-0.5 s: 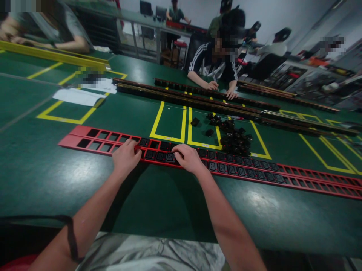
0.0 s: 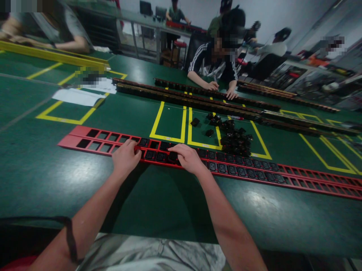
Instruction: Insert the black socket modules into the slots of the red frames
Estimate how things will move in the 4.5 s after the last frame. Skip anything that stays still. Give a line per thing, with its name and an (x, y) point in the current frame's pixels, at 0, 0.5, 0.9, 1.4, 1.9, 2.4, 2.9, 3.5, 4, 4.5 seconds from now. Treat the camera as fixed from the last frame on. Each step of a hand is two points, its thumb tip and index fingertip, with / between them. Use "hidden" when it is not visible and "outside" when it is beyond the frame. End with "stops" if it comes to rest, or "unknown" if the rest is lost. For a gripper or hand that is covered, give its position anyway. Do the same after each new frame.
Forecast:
right hand: (180, 154)/(167, 151) (181, 155)/(167, 156) (170, 163)/(168, 156) (174, 162)/(174, 160) (174, 163)/(172, 160) (171, 162)/(171, 162) (177, 156)/(173, 159) (177, 140)/(191, 153) (184, 128)/(191, 138) (191, 129)/(192, 126)

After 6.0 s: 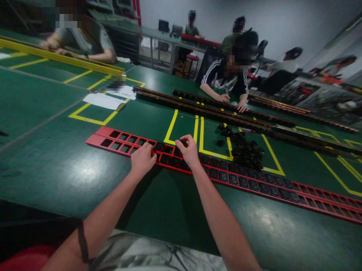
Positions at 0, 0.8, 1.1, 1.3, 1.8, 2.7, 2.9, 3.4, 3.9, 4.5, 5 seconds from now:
black socket module: (183, 143) (172, 148) (171, 149) stops
right hand: (176, 139)/(181, 139) (168, 152)/(169, 143) (166, 153)/(166, 143) (166, 153)/(166, 142) (165, 151)/(165, 142) (168, 150)/(167, 143) (168, 149)/(168, 142) (167, 150)/(167, 148) stops

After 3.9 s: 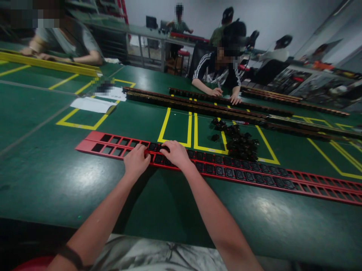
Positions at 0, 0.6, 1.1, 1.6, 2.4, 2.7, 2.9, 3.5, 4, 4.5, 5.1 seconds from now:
long red slotted frame: (247, 178) (247, 178) (247, 178) (247, 178) (235, 175) (217, 172) (205, 172) stops
long red slotted frame: (244, 165) (244, 165) (244, 165) (244, 165) (234, 163) (217, 159) (205, 160) stops
black socket module: (164, 149) (164, 148) (165, 149) (164, 151) (109, 143) stops
left hand: (146, 152)/(147, 150) (147, 152)/(147, 150) (146, 153)/(147, 151) (144, 155)/(144, 156) (130, 152)/(133, 151) (104, 147)/(105, 146) (91, 147)/(91, 146) (116, 146)/(117, 138) (110, 146)/(116, 138) (104, 143)/(112, 138) (141, 153)/(144, 139)
right hand: (160, 150)/(161, 147) (162, 150)/(161, 147) (162, 150)/(162, 148) (161, 152)/(161, 150) (169, 178)/(165, 180) (169, 178)/(165, 179) (167, 178)/(163, 180) stops

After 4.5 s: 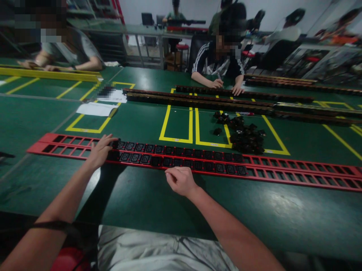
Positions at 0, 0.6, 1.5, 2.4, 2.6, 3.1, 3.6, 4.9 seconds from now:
left hand: (109, 145)/(116, 140) (143, 152)/(146, 139) (161, 160)/(167, 147) (172, 159)/(168, 143) (171, 159)/(169, 143) (171, 159)/(168, 144) (178, 155)/(172, 147) (183, 159)/(181, 147)
right hand: (168, 173)/(165, 175) (167, 173)/(165, 175) (168, 173)/(165, 174) (168, 173)/(166, 175) (168, 174)/(166, 175) (168, 173)/(165, 174) (170, 176)/(169, 179) (159, 188)/(160, 188)

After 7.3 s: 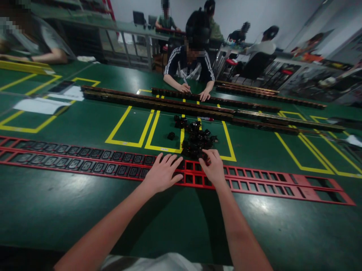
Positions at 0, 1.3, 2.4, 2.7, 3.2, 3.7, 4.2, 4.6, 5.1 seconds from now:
black socket module: (206, 159) (205, 158) (202, 161) (197, 164) (188, 166) stops
right hand: (201, 158)/(201, 151) (199, 160)/(201, 150) (197, 163)/(197, 158) (194, 168)/(191, 159) (190, 170)/(189, 165) (191, 170)/(189, 165) (190, 170)/(190, 168) (190, 168)/(189, 167) (192, 165)/(190, 159)

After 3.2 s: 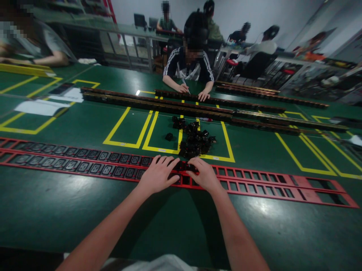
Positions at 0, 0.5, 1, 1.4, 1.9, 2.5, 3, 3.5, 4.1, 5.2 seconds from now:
black socket module: hidden hidden hidden hidden hidden (196, 156) (199, 162) (197, 164) (194, 169) (187, 177)
right hand: (188, 170)/(187, 165) (188, 170)/(186, 165) (188, 170)/(188, 168) (188, 168)/(186, 167) (190, 166)/(187, 159) (190, 164)/(189, 154) (195, 162)/(195, 161) (197, 168)/(190, 158) (192, 170)/(187, 164) (186, 183)/(179, 170)

